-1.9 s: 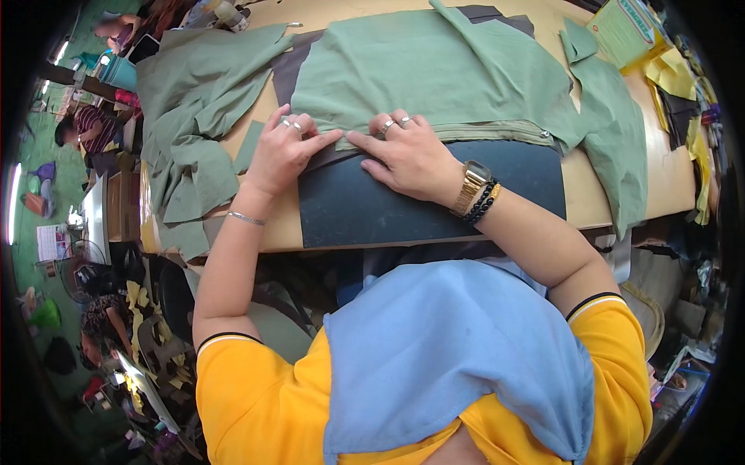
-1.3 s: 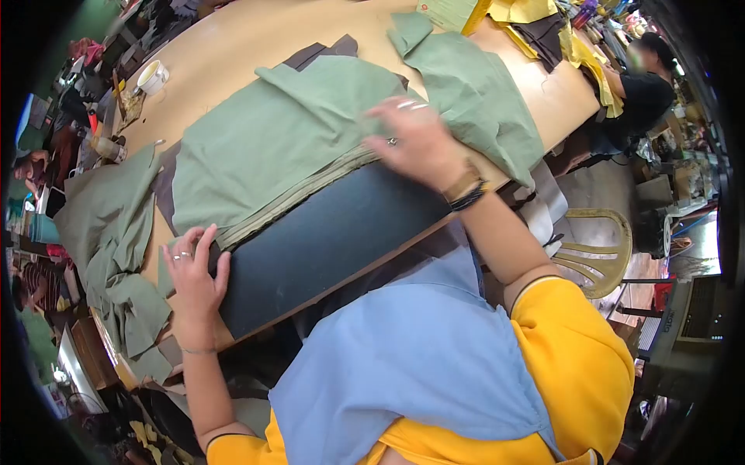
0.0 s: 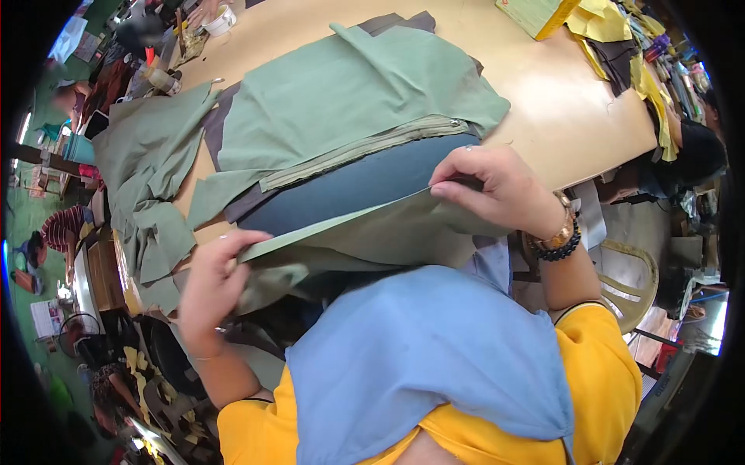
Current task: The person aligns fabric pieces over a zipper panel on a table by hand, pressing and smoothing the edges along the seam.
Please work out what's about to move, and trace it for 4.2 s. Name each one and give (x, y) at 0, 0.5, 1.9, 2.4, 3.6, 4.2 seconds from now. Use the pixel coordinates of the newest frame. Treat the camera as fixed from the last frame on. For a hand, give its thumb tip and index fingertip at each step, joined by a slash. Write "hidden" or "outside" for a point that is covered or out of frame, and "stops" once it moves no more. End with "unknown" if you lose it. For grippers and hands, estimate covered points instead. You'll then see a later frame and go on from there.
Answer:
green fabric piece: (372, 238) (375, 223) (382, 211) stops
left hand: (244, 264)/(262, 240) (330, 198)/(322, 174) (344, 159)/(335, 160) (342, 157)/(334, 162) (411, 202)/(383, 145) (434, 203)/(406, 144)
right hand: (442, 191)/(443, 185) (419, 157)/(423, 153) (386, 147)/(395, 144) (384, 144)/(392, 140) (421, 134)/(428, 133) (427, 138)/(435, 134)

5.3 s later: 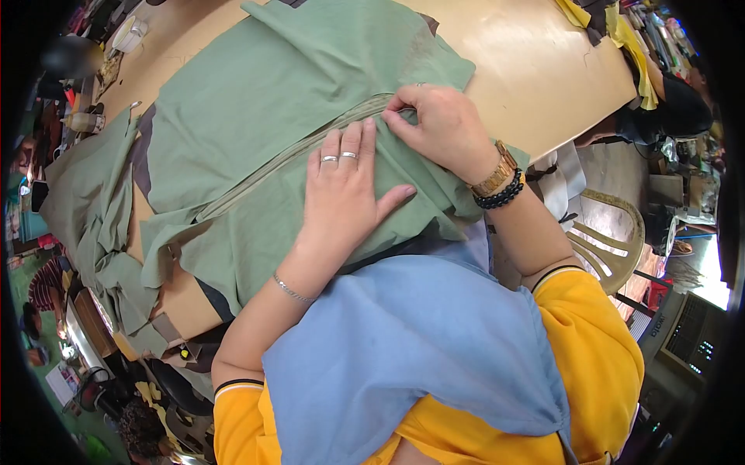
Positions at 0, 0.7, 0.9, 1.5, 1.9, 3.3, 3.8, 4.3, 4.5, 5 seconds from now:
green fabric piece: (343, 198) (345, 198) (347, 197) (348, 195) (342, 196) (297, 230) stops
left hand: (410, 189)/(367, 123) (415, 182)/(377, 118) (420, 183)/(382, 119) (423, 181)/(384, 117) (421, 181)/(383, 119) (244, 194)/(235, 197) (234, 203)/(225, 206) (220, 211)/(213, 215) stops
right hand: (391, 115)/(397, 111) (415, 108)/(421, 104) (415, 107)/(419, 104) (430, 102)/(433, 96) (422, 121)/(404, 111) (298, 205)/(282, 168) (281, 234)/(260, 191) (278, 232)/(259, 189) (278, 230)/(261, 190) (259, 242)/(240, 202)

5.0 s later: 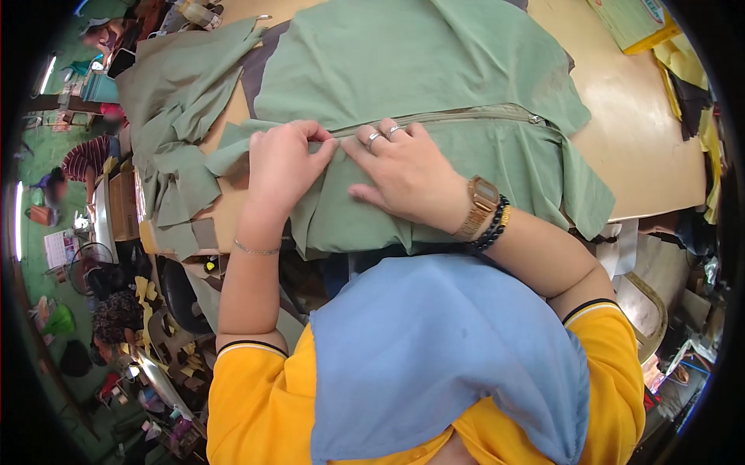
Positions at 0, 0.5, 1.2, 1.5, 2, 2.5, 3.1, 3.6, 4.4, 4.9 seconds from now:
green zipper panel with dark lining: (414, 60) (414, 60) (414, 60) (414, 60) (412, 55) (457, 48) (523, 76) (554, 121) (448, 178) (428, 166)
green fabric piece: (398, 193) (394, 194) (396, 195) (436, 188) (435, 189) (378, 189) (386, 63) (444, 22) (437, 71) (437, 71)
left hand: (330, 143)/(319, 146) (311, 143)/(303, 144) (304, 146)/(293, 148) (300, 147)/(289, 149) (291, 146)/(287, 142) (409, 154)/(390, 106) (346, 65)/(319, 35) (332, 101)/(331, 92) (386, 159)/(365, 126) (307, 174)/(292, 161)
right hand: (359, 186)/(358, 141) (355, 186)/(352, 142) (349, 186)/(342, 140) (363, 193)/(368, 139) (510, 180)/(531, 132) (458, 159)/(456, 125) (440, 41)/(458, 14) (500, 130)/(507, 91) (434, 135)/(427, 114) (425, 127)/(423, 85)

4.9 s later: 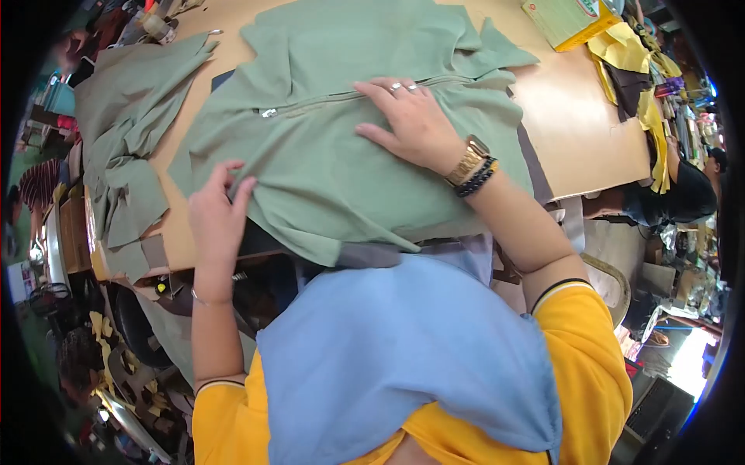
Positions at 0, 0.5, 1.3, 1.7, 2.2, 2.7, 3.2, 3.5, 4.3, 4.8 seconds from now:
green zipper panel with dark lining: (367, 174) (344, 206) (332, 202) (330, 206) (333, 211) (335, 212) (339, 208) (342, 206) (356, 205) (351, 209)
left hand: (252, 180)/(237, 168) (293, 168)/(289, 151) (246, 148)/(250, 130) (238, 151)/(231, 140) (236, 170)/(234, 167) (252, 190)/(254, 188) (219, 173)/(208, 162) (317, 156)/(312, 134) (323, 147)/(316, 140) (321, 144)/(311, 142)
right hand: (362, 127)/(360, 89) (360, 187)/(354, 147) (349, 171)/(344, 137) (327, 180)/(319, 137) (305, 187)/(310, 143) (284, 190)/(292, 142) (305, 187)/(303, 130) (362, 191)/(361, 161) (374, 195)/(372, 149) (368, 191)/(368, 144)

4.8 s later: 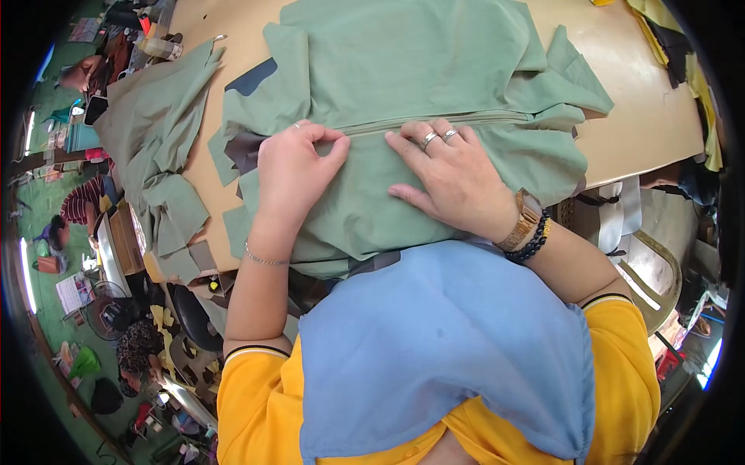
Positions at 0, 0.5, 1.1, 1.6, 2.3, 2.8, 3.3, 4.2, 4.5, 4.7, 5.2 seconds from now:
left hand: (344, 141)/(334, 139) (345, 141)/(332, 140) (314, 143)/(305, 144) (316, 145)/(305, 146) (294, 142)/(285, 147) (282, 151)/(277, 150) (277, 143)/(268, 136) (284, 135)/(277, 117) (285, 131)/(277, 111) (289, 154)/(277, 145) (274, 143)/(270, 144)
right hand: (400, 188)/(394, 137) (376, 195)/(365, 140) (370, 195)/(361, 140) (340, 195)/(334, 142) (331, 196)/(328, 143) (324, 195)/(317, 141) (325, 194)/(318, 140) (327, 194)/(317, 141) (327, 193)/(317, 141) (327, 193)/(317, 141) (328, 193)/(325, 143)

